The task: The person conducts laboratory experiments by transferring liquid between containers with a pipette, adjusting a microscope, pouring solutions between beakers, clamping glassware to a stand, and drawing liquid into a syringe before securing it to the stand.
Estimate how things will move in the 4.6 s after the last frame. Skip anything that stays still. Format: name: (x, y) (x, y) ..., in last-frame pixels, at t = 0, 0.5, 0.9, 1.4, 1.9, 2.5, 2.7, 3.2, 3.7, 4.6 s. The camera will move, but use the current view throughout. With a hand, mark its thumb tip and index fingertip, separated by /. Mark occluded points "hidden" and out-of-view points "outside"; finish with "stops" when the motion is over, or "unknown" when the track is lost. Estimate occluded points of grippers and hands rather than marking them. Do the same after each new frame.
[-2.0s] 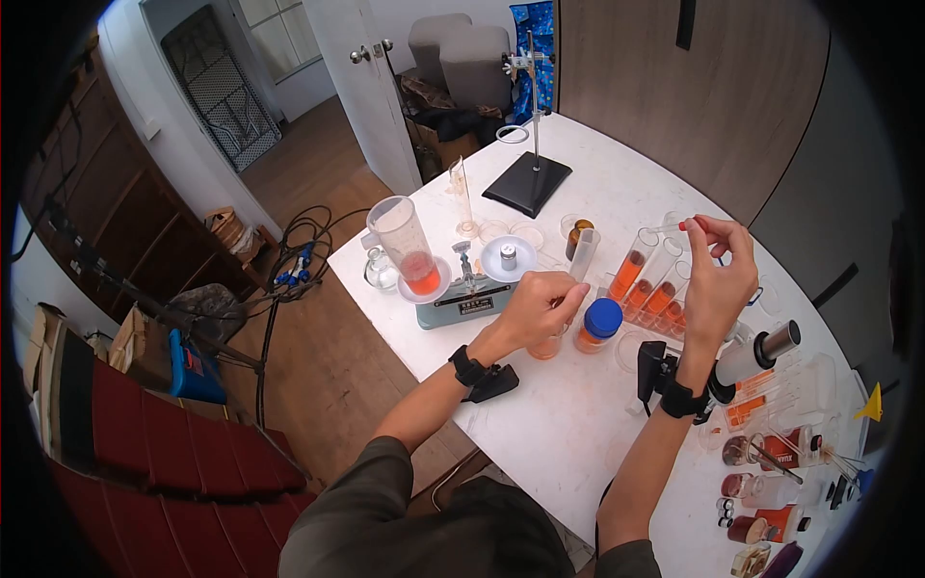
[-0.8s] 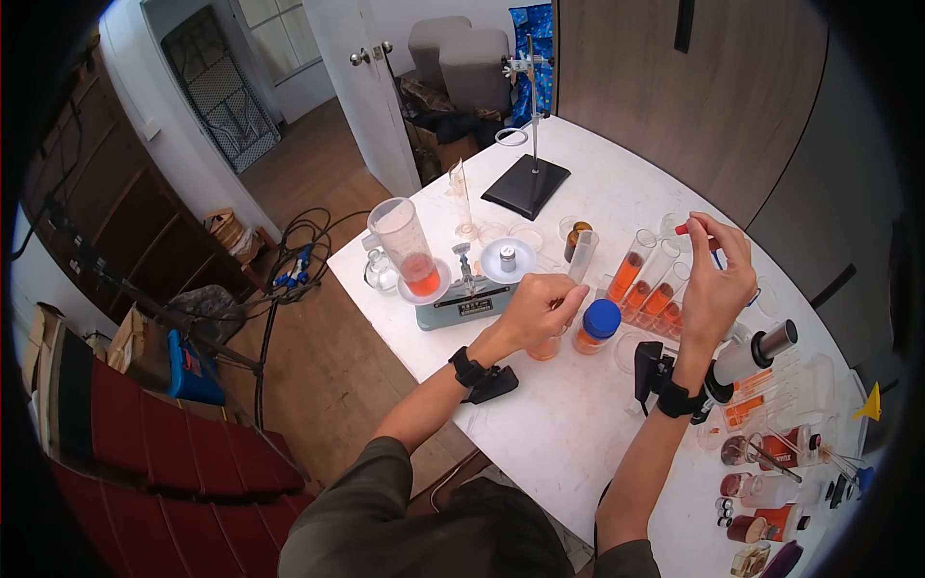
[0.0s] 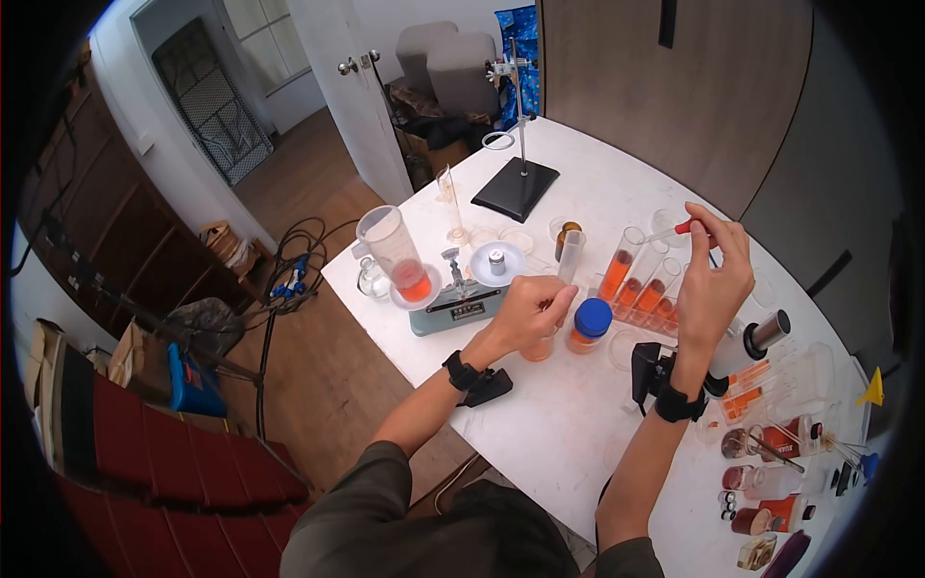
left hand: (572, 288)/(557, 316) (572, 290)/(560, 315) (572, 290)/(560, 315) (570, 288)/(557, 318) (569, 297)/(566, 294) (546, 342)/(541, 303) (547, 340)/(543, 303) (546, 345)/(552, 296) (415, 305)/(393, 286) (412, 263)/(383, 240)

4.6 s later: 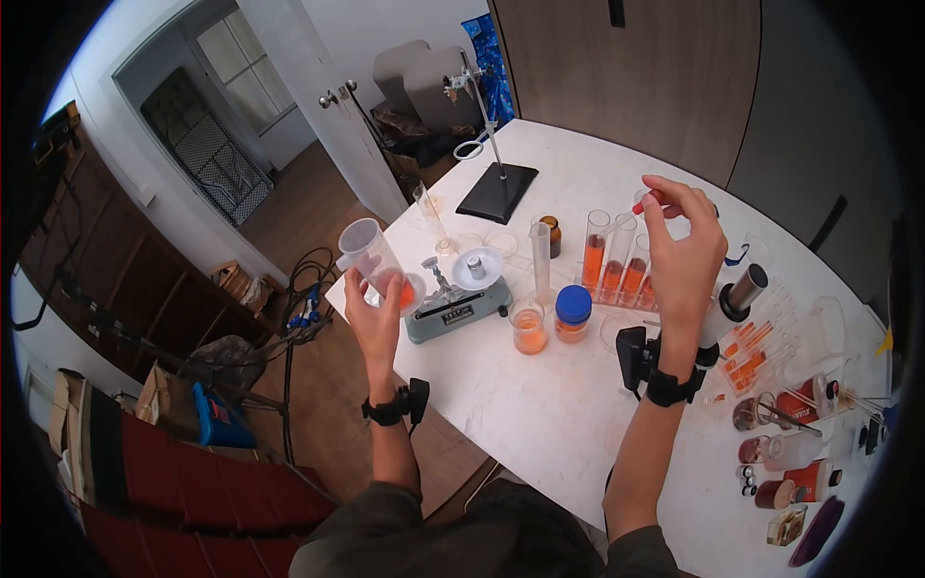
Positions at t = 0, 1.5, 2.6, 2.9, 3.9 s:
tall plastic measuring cup with red liquid: (377, 264) (491, 337) stops
left hand: (394, 276)/(367, 259) (450, 354)/(449, 317) (495, 368)/(487, 326) (474, 362)/(480, 324) (496, 371)/(494, 333)

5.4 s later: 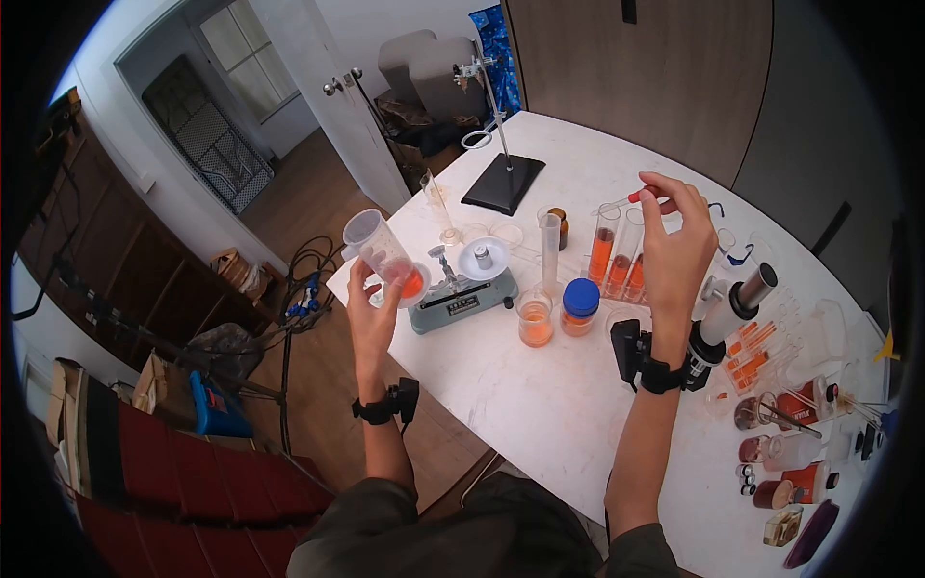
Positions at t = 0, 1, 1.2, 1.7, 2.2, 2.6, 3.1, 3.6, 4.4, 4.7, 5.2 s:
glass dropper with red bulb: (627, 199) (628, 200) (630, 196) (642, 194) (653, 192) (644, 196) (637, 199) (629, 201) (612, 211) (613, 209) (631, 198)
left hand: (398, 278)/(370, 253) (363, 289)/(354, 273) (388, 300)/(393, 293) (504, 320)/(512, 316) (533, 282)/(542, 275) (538, 289)/(546, 282) (483, 318)/(491, 310) (463, 330)/(460, 306) (467, 333)/(463, 311) stops
right hand: (647, 196)/(645, 179) (647, 196)/(645, 179) (650, 194)/(647, 177) (664, 193)/(666, 166) (672, 190)/(677, 169) (661, 189)/(665, 170) (646, 190)/(652, 176) (635, 192)/(643, 186) (613, 203)/(619, 196) (616, 199)/(622, 189) (642, 187)/(647, 172)

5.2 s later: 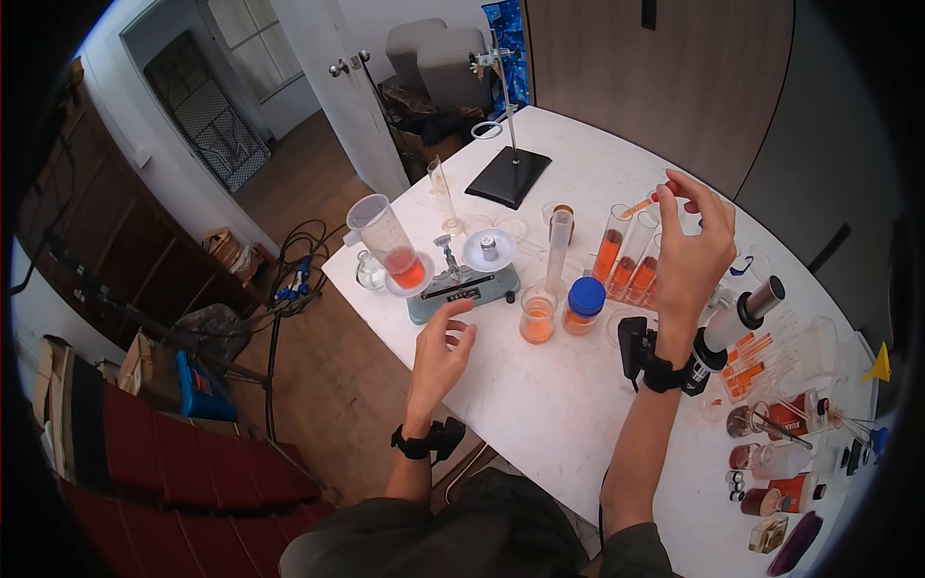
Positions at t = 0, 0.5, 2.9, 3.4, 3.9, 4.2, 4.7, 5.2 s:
left hand: (470, 329)/(467, 305) (479, 333)/(478, 308) (488, 331)/(491, 312) (505, 310)/(509, 282) (531, 291)/(542, 268) (535, 289)/(544, 268) (554, 306)/(567, 287) (555, 305)/(567, 289)
right hand: (661, 191)/(667, 177) (665, 193)/(672, 175) (665, 195)/(672, 178) (662, 193)/(673, 178) (655, 194)/(664, 198) (656, 194)/(662, 189) stops

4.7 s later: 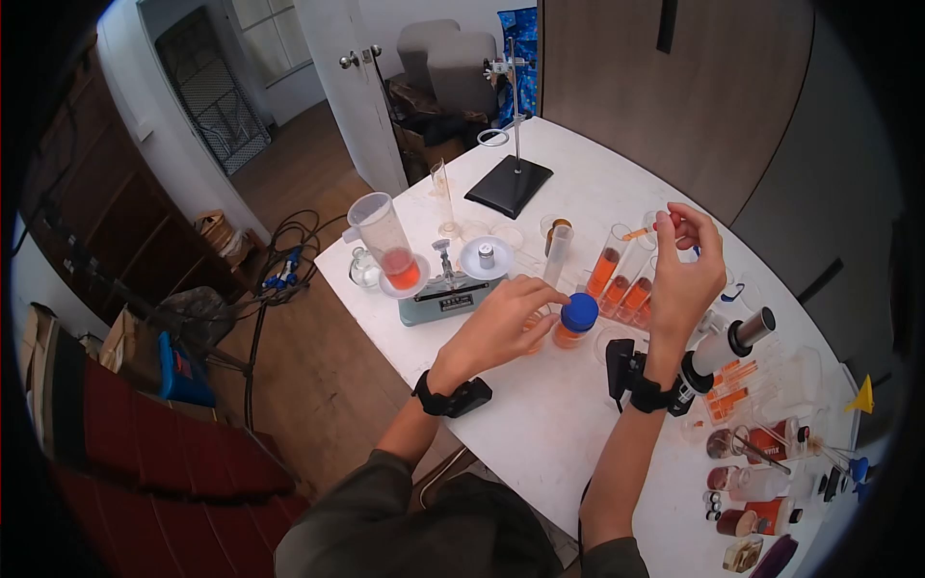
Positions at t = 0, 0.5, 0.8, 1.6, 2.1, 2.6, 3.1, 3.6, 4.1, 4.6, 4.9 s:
glass dropper with red bulb: (653, 227) (651, 227) (651, 227) (654, 228) (655, 228) (655, 228) (656, 226) (660, 215) (658, 218) (659, 215) (573, 195)
left hand: (548, 319)/(562, 301) (549, 318)/(561, 303) (515, 277)/(525, 262) (487, 256)/(490, 242) (486, 256)/(490, 243) (486, 255)/(488, 239) (520, 283)/(537, 266) (557, 300)/(565, 289) (557, 301)/(567, 296) (556, 303)/(567, 300) (553, 307)/(562, 302)

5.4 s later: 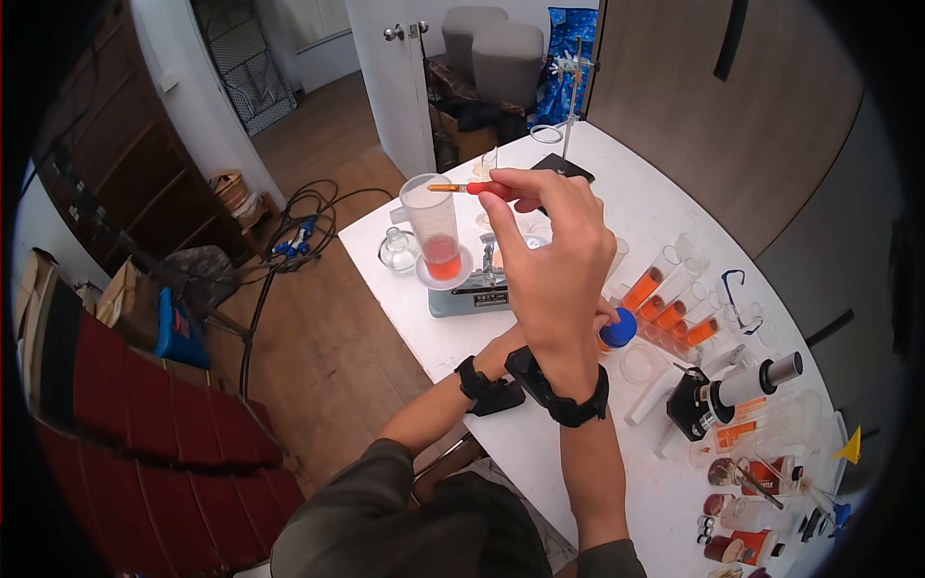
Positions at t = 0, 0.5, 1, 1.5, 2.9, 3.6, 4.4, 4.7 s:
glass dropper with red bulb: (467, 188) (469, 186) (465, 190) (463, 190) (465, 196) (465, 195) (622, 194) (685, 224)
left hand: (606, 327)/(615, 314) (592, 327)/(597, 327) (608, 321)/(611, 320) unknown
right hand: (487, 202)/(494, 178) (494, 199)/(501, 175) (492, 202)/(497, 179) (489, 203)/(496, 181) (493, 206)/(496, 185) (493, 206)/(496, 185) (652, 214)/(667, 196) (711, 242)/(721, 228)

